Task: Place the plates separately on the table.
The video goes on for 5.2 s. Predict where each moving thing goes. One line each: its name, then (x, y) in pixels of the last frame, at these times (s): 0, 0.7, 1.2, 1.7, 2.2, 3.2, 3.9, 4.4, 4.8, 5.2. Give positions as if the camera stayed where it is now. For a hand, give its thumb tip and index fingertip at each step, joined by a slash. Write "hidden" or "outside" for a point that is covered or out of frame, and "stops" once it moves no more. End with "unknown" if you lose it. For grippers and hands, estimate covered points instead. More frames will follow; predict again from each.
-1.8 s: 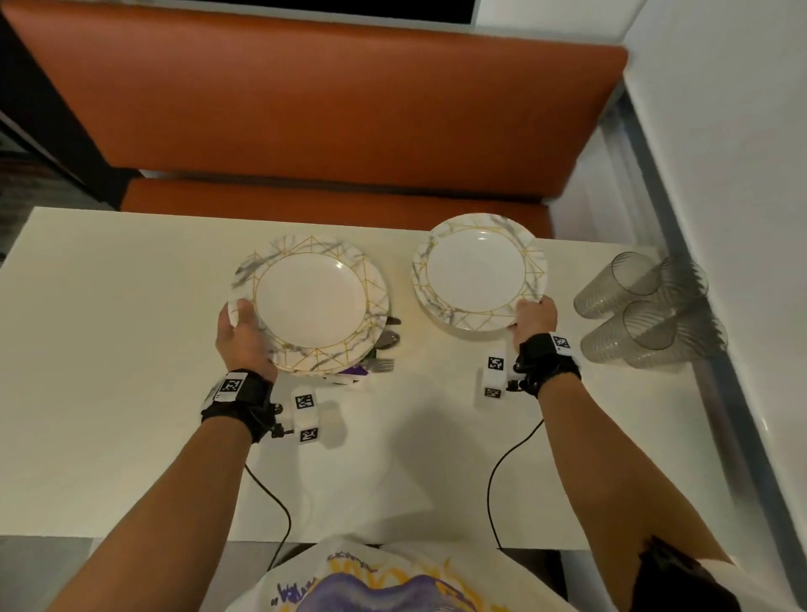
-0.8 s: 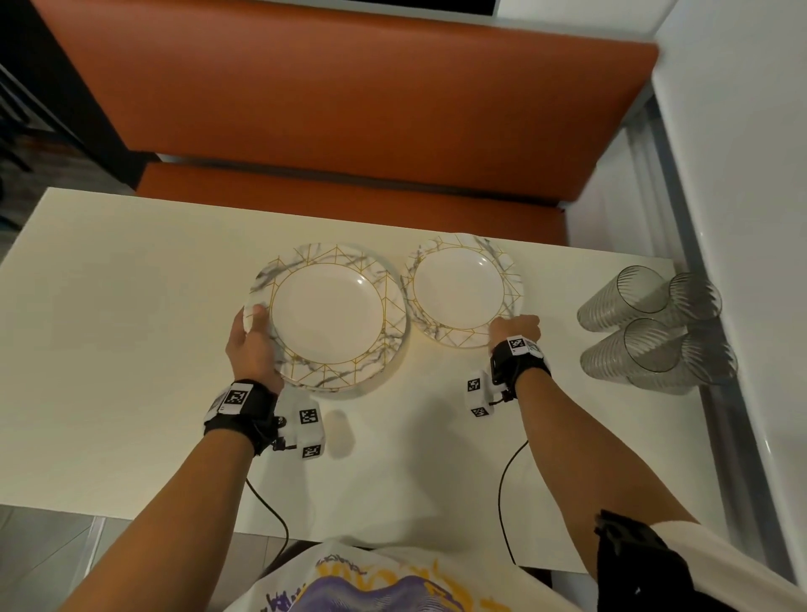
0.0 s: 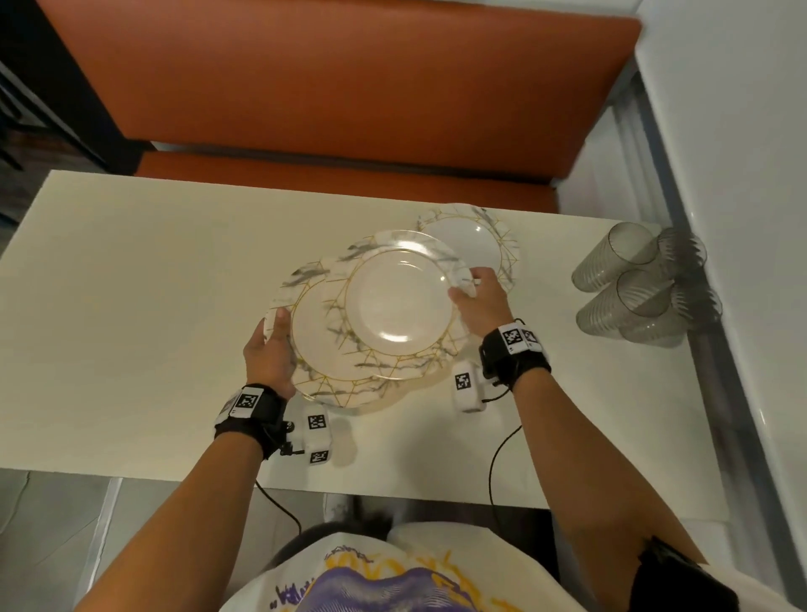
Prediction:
white marble-rimmed plate: (400, 303) (462, 403) (466, 414) (454, 421) stops
white marble-rimmed plate: hidden hidden hidden hidden (283, 342) (247, 234) stops
white marble-rimmed plate: (325, 334) (278, 383) (293, 387) (295, 384) (242, 365) (169, 334) (192, 334) (208, 386) (199, 400) (200, 398)
left hand: (284, 311)/(290, 311) (217, 360)/(226, 361) (233, 362)/(243, 364) (234, 355)/(240, 354) (153, 335)/(188, 350) (75, 333)/(105, 337) (101, 324)/(131, 331) (146, 373)/(146, 363) (133, 389)/(139, 369) (133, 381)/(137, 367)
right hand: (453, 290)/(468, 275) (512, 434)/(530, 432) (513, 446)/(534, 445) (482, 419)/(485, 403) (332, 322)/(352, 309) (297, 244)/(299, 249) (255, 281)/(261, 276) (277, 375)/(282, 358) (265, 397)/(276, 379) (265, 395)/(276, 380)

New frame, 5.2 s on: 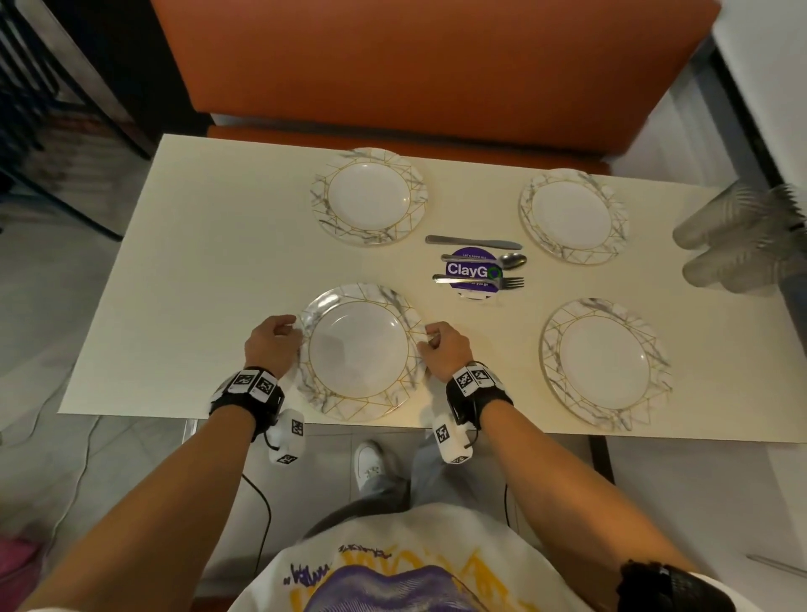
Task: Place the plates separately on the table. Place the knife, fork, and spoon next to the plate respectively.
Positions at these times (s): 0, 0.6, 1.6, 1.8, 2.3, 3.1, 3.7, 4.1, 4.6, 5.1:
silver table knife: hidden hidden hidden hidden hidden (458, 258) (460, 352) (461, 354) (446, 357) (441, 360)
silver table knife: (473, 242) (473, 242) (479, 242) (479, 243) (479, 197) (421, 256) (399, 305) stops
left hand: (297, 332)/(293, 320) (385, 285)/(393, 277) (467, 241)/(468, 241) (465, 244)/(466, 243) (464, 212)/(466, 214) (423, 272)/(430, 272) (395, 325)/(405, 323) (394, 319)/(402, 319) (391, 321)/(400, 323) (392, 323)/(402, 326)
right hand: (423, 343)/(427, 330) (491, 290)/(482, 287) (505, 237)/(499, 235) (504, 237)/(498, 236) (497, 181)/(495, 168) (457, 256)/(455, 264) (457, 349)/(462, 352) (467, 350)/(468, 334) (449, 373)/(441, 341) (444, 375)/(438, 337)

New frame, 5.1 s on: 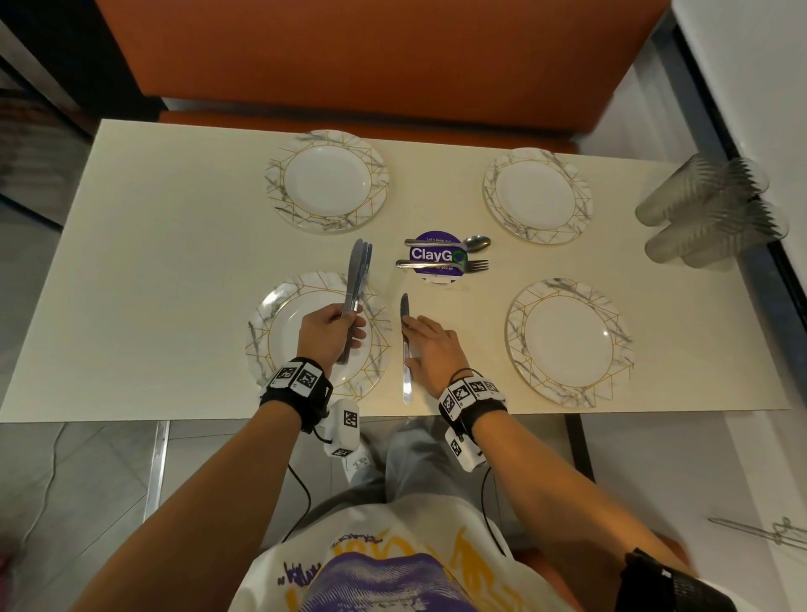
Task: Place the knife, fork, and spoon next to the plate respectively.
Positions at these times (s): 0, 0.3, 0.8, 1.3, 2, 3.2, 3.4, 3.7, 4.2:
silver table knife: hidden hidden hidden (474, 288) (605, 343) (593, 352) (593, 353) (594, 354) hidden
silver table knife: (354, 297) (358, 299) (379, 298) (483, 278) (582, 298) (580, 300) (581, 301) (582, 304) (599, 288)
left hand: (351, 311)/(362, 314) (353, 313)/(365, 315) (374, 313)/(382, 316) (480, 295)/(487, 303) (570, 325)/(586, 317) (570, 320)/(584, 312) (571, 320)/(586, 312) (572, 323)/(588, 314) (582, 312)/(602, 303)
right hand: (409, 362)/(402, 324) (410, 363)/(401, 325) (415, 322)/(416, 301) (495, 278)/(493, 282) (656, 335)/(648, 330) (638, 357)/(630, 326) (638, 357)/(629, 327) (639, 357)/(631, 326) (642, 269)/(636, 255)

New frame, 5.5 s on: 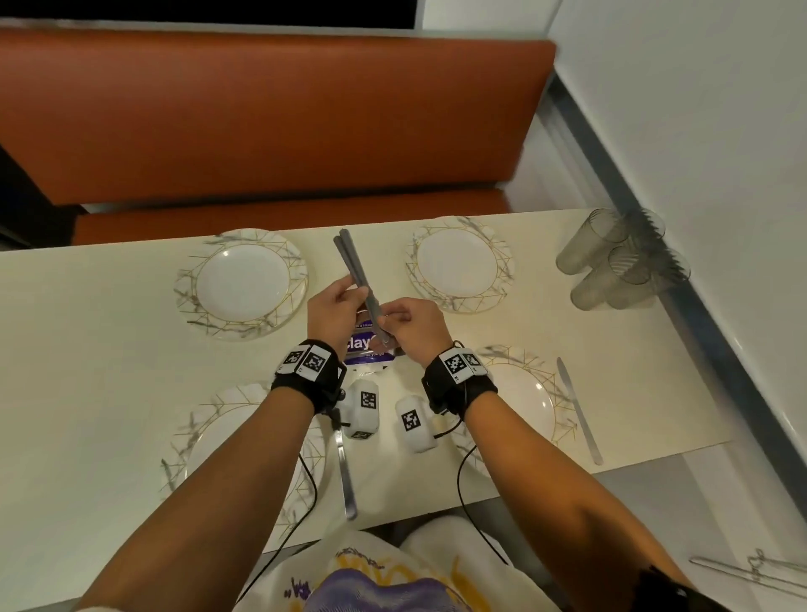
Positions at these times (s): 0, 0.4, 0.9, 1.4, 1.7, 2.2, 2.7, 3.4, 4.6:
silver table knife: (363, 285) (417, 273) (451, 264) (453, 264) (453, 268) (451, 267) (386, 259) (184, 275) (165, 294)
left hand: (361, 291)/(361, 277) (379, 267)/(378, 260) (393, 267)/(391, 266) (393, 270)/(383, 251) (396, 272)/(385, 249) (398, 267)/(387, 246) (375, 262)/(374, 257) (181, 286)/(182, 274) (164, 306)/(159, 281)
right hand: (379, 320)/(378, 316) (428, 309)/(428, 303) (465, 296)/(463, 293) (468, 296)/(464, 291) (468, 300)/(464, 295) (466, 298)/(462, 293) (398, 287)/(398, 284) (239, 325)/(229, 323) (266, 337)/(251, 334)

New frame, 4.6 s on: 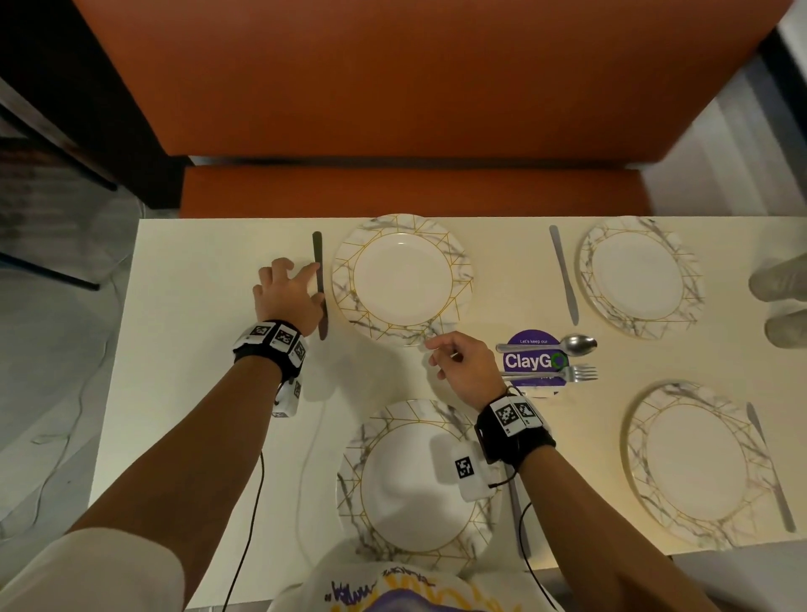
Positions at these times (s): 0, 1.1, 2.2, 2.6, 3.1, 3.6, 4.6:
silver spoon: hidden hidden hidden hidden (539, 422) (542, 472) (537, 481)
bunch of silver spoons: (550, 346) (537, 343) (535, 313) (515, 332) (495, 394) (458, 427) (463, 431)
left hand: (319, 298)/(312, 269) (459, 313)/(458, 304) (571, 311)/(574, 312) (556, 345)/(554, 344) (533, 422)/(529, 422) (487, 455)/(481, 450) (493, 461)/(486, 455)
right hand: (442, 353)/(428, 349) (547, 345)/(537, 338) (604, 269)/(602, 264) (554, 327)/(552, 325) (546, 400)/(542, 403) (540, 451)/(545, 458) (540, 485)/(532, 456)

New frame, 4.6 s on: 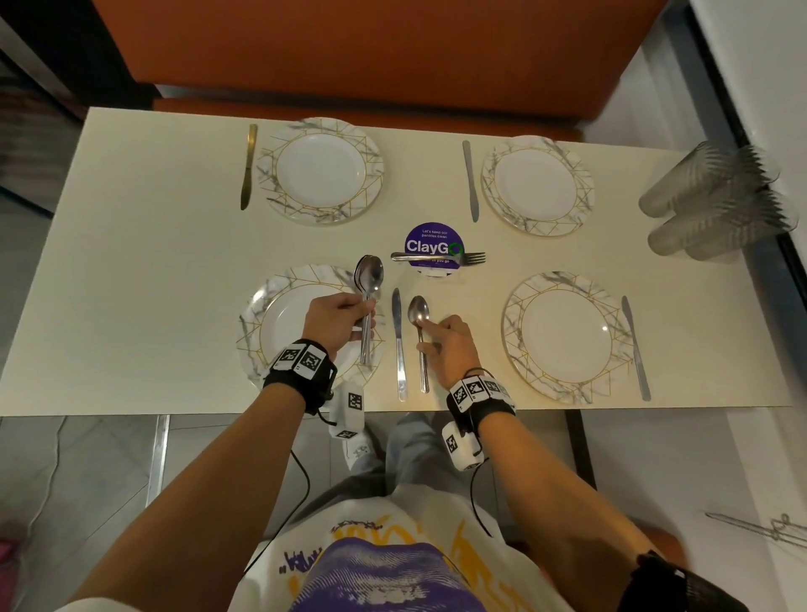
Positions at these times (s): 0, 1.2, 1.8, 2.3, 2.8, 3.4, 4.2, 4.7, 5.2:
silver spoon: hidden (621, 290) (667, 331) (674, 343) (666, 350) (665, 346) stops
bunch of silver spoons: (367, 307) (592, 289) (609, 302) (608, 305) (608, 312) (591, 306) (497, 221) (458, 181) (480, 182)
left hand: (371, 303)/(369, 304) (603, 292)/(593, 292) (615, 302)/(616, 305) (615, 304)/(615, 306) (615, 311)/(612, 314) (601, 300)/(597, 304) (490, 238)/(485, 232) (451, 168)/(439, 164) (475, 189)/(473, 177)
right hand: (424, 345)/(420, 322) (612, 276)/(608, 282) (661, 331)/(658, 329) (664, 338)/(656, 325) (658, 351)/(652, 331) (656, 302)/(645, 296) (523, 187)/(517, 191) (485, 208)/(473, 200) (497, 210)/(492, 206)

